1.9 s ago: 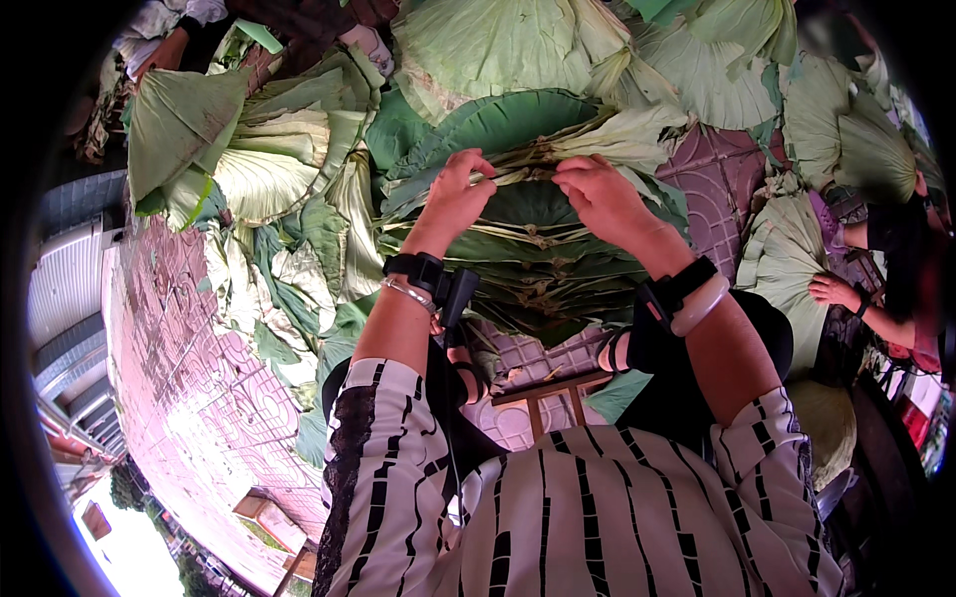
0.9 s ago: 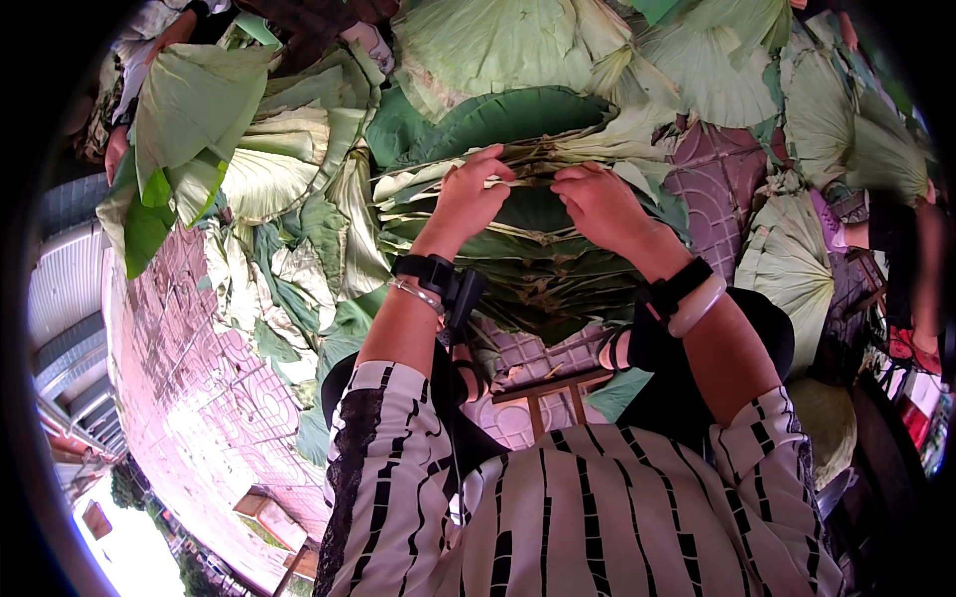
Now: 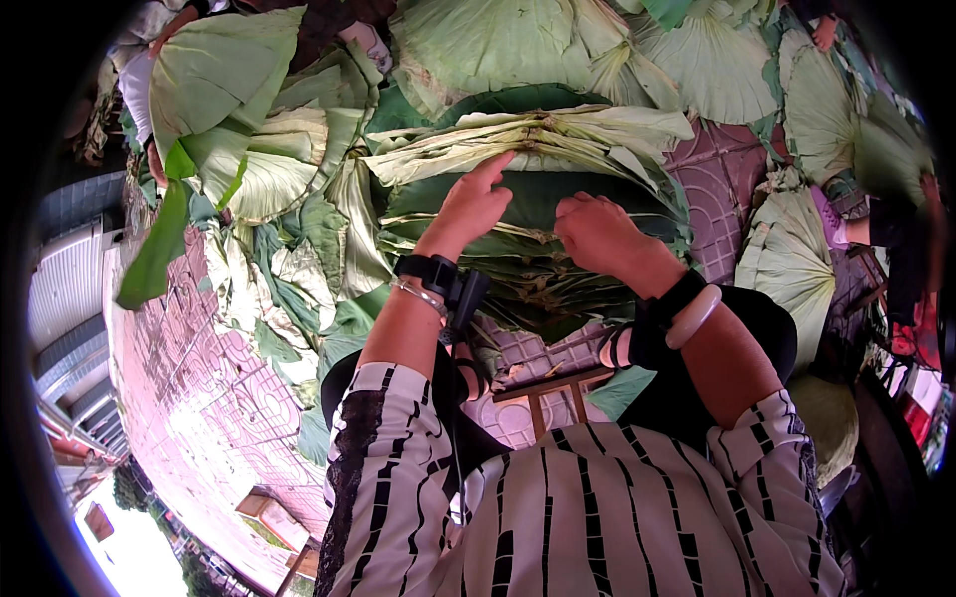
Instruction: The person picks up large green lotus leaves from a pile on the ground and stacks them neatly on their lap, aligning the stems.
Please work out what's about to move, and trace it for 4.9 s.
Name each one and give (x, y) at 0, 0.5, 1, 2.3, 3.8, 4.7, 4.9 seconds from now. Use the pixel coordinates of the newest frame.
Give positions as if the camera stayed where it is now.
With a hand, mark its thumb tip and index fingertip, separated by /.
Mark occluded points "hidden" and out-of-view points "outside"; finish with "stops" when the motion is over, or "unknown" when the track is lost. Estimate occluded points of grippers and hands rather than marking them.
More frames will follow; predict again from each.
left hand: (501, 193)/(507, 154) (494, 176)/(499, 150) (506, 196)/(513, 161) (507, 197)/(514, 161) (513, 199)/(514, 163) (523, 209)/(527, 165) (521, 200)/(523, 155)
right hand: (573, 239)/(574, 239) (567, 203)/(559, 196) (568, 203)/(566, 198) (582, 234)/(575, 227) (583, 259)/(578, 257) (564, 211)/(563, 201) (561, 252)/(552, 237)

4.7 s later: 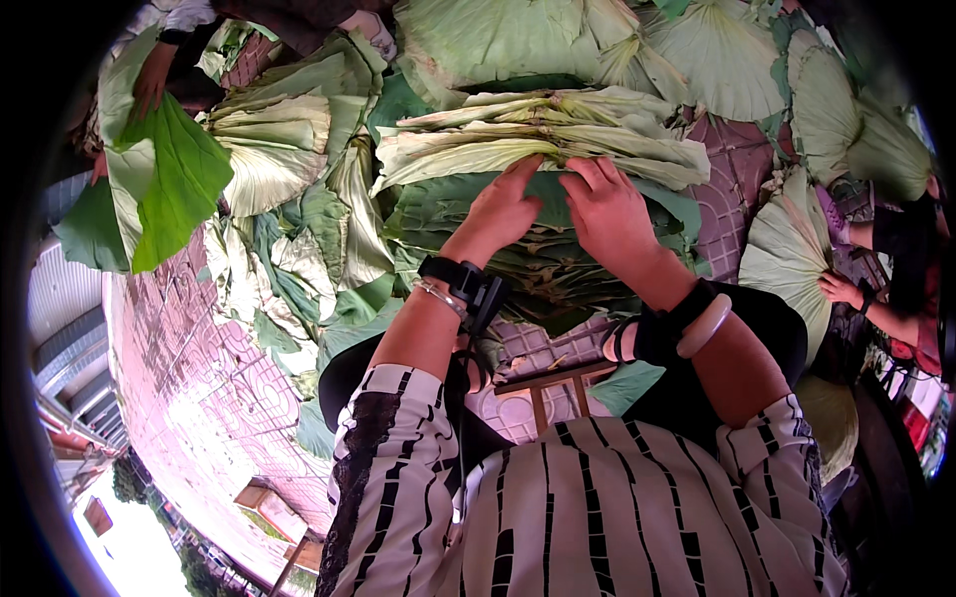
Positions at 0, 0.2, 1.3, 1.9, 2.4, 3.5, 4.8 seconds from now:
left hand: (530, 200)/(534, 155) (528, 190)/(530, 145) (528, 208)/(532, 184) (531, 201)/(531, 170) (531, 200)/(533, 175) (522, 200)/(527, 178) (529, 199)/(537, 172)
right hand: (573, 203)/(572, 192) (568, 244)/(559, 229) (568, 205)/(562, 192) (577, 218)/(575, 205) (578, 254)/(557, 246) (568, 235)/(562, 225) (583, 253)/(580, 249)

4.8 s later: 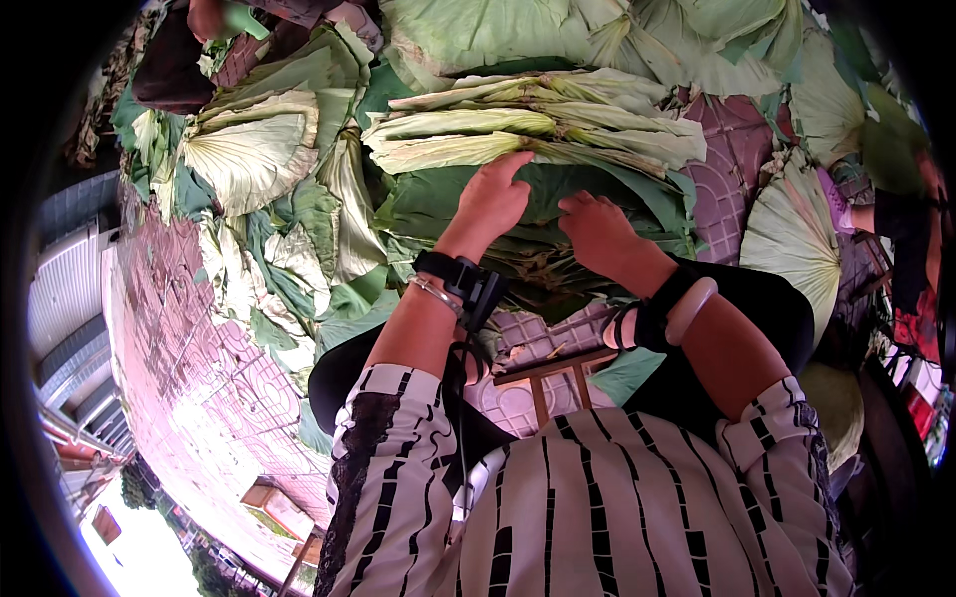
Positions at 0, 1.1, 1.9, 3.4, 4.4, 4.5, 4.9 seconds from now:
left hand: (519, 183)/(527, 155) (520, 191)/(522, 163) (515, 199)/(520, 179) (521, 193)/(528, 167) (519, 186)/(526, 155) (518, 183)/(525, 154) (520, 180)/(534, 170)
right hand: (578, 237)/(575, 233) (578, 218)/(568, 208) (569, 193)/(563, 183) (570, 177)/(567, 166) (573, 236)/(571, 234) (572, 216)/(572, 214) (575, 167)/(574, 161)

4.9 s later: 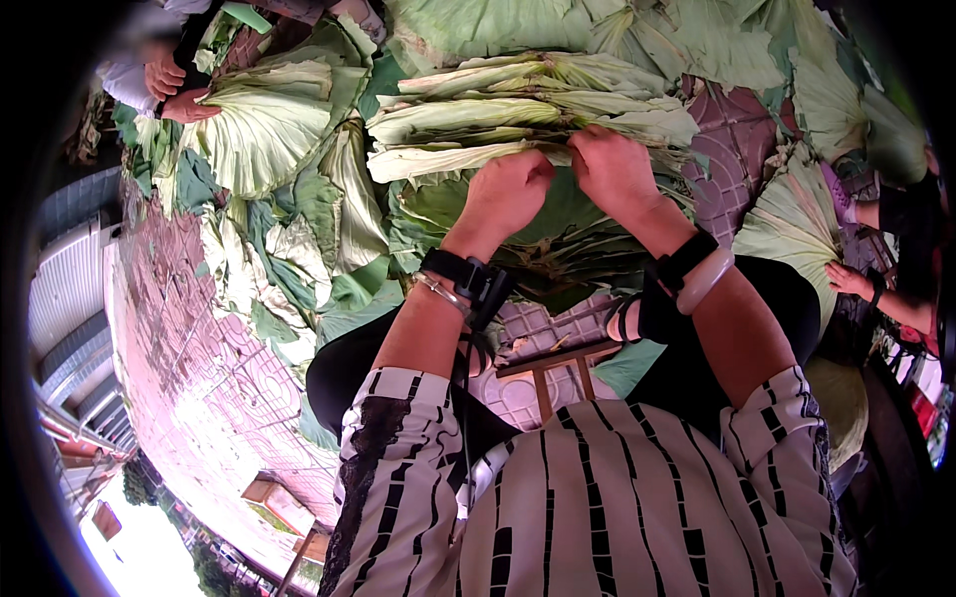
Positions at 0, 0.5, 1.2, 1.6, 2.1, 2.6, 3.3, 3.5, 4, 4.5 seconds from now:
left hand: (524, 168)/(539, 157) (519, 174)/(533, 139) (503, 157)/(518, 146) (516, 176)/(526, 146) (510, 177)/(525, 148) (516, 170)/(535, 159) (516, 182)/(528, 158) (516, 180)/(524, 160) (527, 180)/(539, 178) (518, 184)/(533, 152)
right hand: (579, 155)/(579, 149) (561, 247)/(544, 216) (560, 156)/(560, 146) (539, 188)/(529, 168) (562, 236)/(559, 231) (564, 168)/(567, 166) (558, 239)/(551, 232) (559, 228)/(556, 224) (558, 162)/(562, 161) (560, 204)/(560, 201)

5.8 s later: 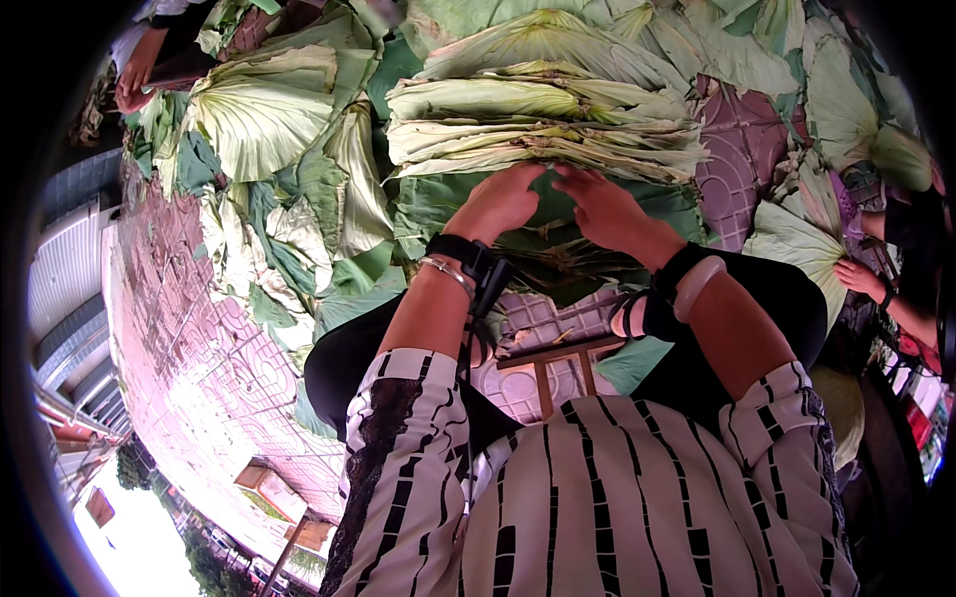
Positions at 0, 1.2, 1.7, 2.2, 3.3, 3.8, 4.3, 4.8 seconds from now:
stack of folded lotus leaves: (544, 101) (551, 101) (546, 100) (547, 101) (565, 103) (575, 104) (565, 106) (565, 103)
left hand: (529, 193)/(542, 168) (530, 175)/(543, 151) (524, 151)/(532, 140) (533, 176)/(552, 156) (538, 180)/(553, 161) (538, 175)/(554, 146) (538, 193)/(550, 193) (532, 193)/(544, 163)
right hand: (581, 210)/(560, 191) (563, 256)/(566, 240) (563, 186)/(568, 181) (573, 157)/(578, 145) (591, 163)/(596, 156) (564, 275)/(566, 267) (571, 195)/(572, 188) (585, 240)/(585, 233)

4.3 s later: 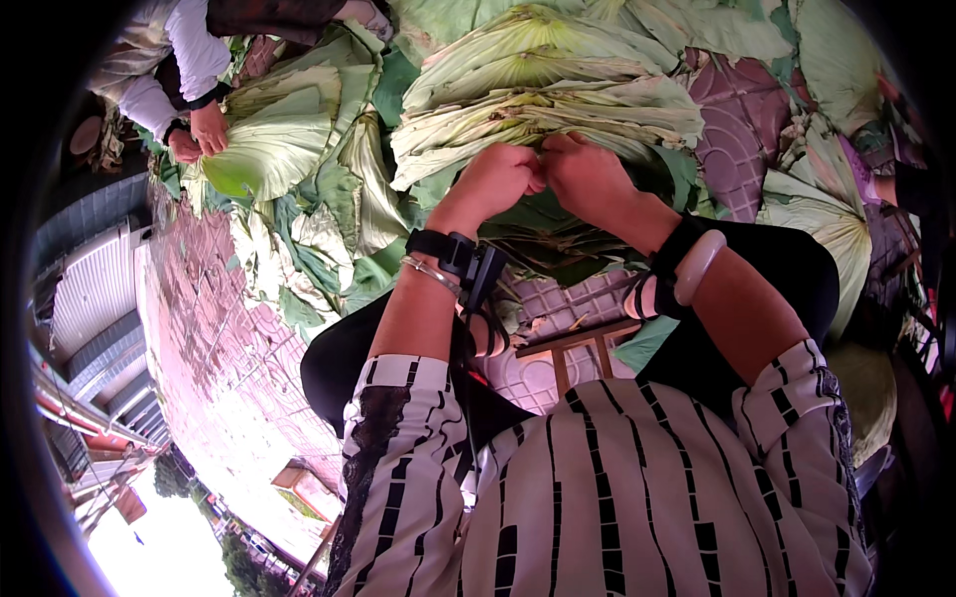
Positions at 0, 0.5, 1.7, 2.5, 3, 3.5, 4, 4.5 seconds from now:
left hand: (527, 175)/(539, 175) (522, 177)/(533, 148) (520, 177)/(528, 166) (528, 188)/(538, 162) (522, 167)/(529, 151) (526, 174)/(535, 152) (524, 167)/(533, 145) (519, 145)/(534, 136)
right hand: (557, 173)/(558, 167) (583, 219)/(584, 213) (571, 186)/(561, 173) (589, 239)/(583, 229) (577, 189)/(574, 180) (576, 165)/(570, 157) (582, 237)/(583, 228) (574, 176)/(571, 163)

